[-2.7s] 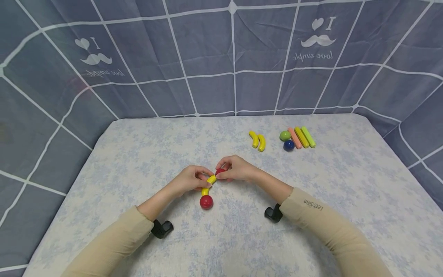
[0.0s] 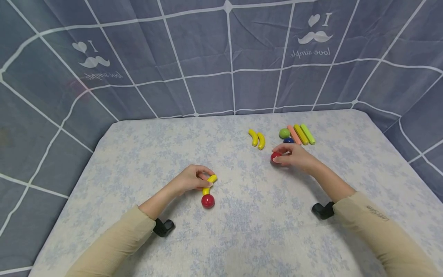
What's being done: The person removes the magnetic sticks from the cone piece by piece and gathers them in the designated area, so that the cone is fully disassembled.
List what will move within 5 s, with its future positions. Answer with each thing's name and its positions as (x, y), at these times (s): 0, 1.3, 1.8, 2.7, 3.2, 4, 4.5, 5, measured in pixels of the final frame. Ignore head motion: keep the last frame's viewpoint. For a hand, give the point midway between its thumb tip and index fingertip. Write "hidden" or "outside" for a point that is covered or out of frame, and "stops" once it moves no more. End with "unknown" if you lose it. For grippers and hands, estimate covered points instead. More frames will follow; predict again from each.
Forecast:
red magnetic ball: (276, 158) (294, 154) stops
curved yellow magnetic stick: (208, 183) (209, 183) (209, 183) (208, 185) (209, 184) (209, 183) (212, 177) (209, 162)
red magnetic ball: (208, 201) (208, 201) (208, 201) (208, 201) (208, 201) (208, 201) (216, 193) (219, 174)
left hand: (210, 182) (210, 182) (211, 182) (210, 182) (210, 182) (211, 182) (213, 174) (208, 157)
right hand: (271, 156) (289, 153) (289, 151) (292, 148) (281, 151) (227, 186) (214, 185) (214, 174)

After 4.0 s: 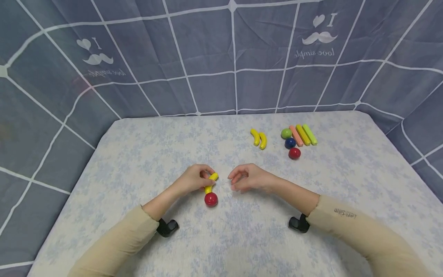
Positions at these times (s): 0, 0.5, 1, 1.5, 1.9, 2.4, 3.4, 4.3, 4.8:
curved yellow magnetic stick: (210, 182) (213, 176) (211, 161) (220, 158) (225, 150) (233, 147) (226, 143) (234, 147) (240, 139)
red magnetic ball: (211, 199) (217, 192) (221, 173) (234, 169) (240, 161) (245, 158) (265, 157) (298, 156) (303, 162)
left hand: (213, 180) (214, 172) (210, 155) (218, 153) (224, 145) (232, 142) (225, 140) (234, 143) (240, 137)
right hand: (228, 184) (215, 183) (216, 172) (230, 168) (236, 158) (242, 156) (262, 155) (295, 155) (300, 160)

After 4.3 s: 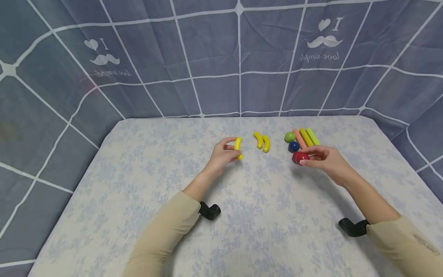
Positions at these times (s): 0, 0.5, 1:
curved yellow magnetic stick: (237, 148) (243, 141) (252, 144)
left hand: (237, 145) (243, 139) (252, 141)

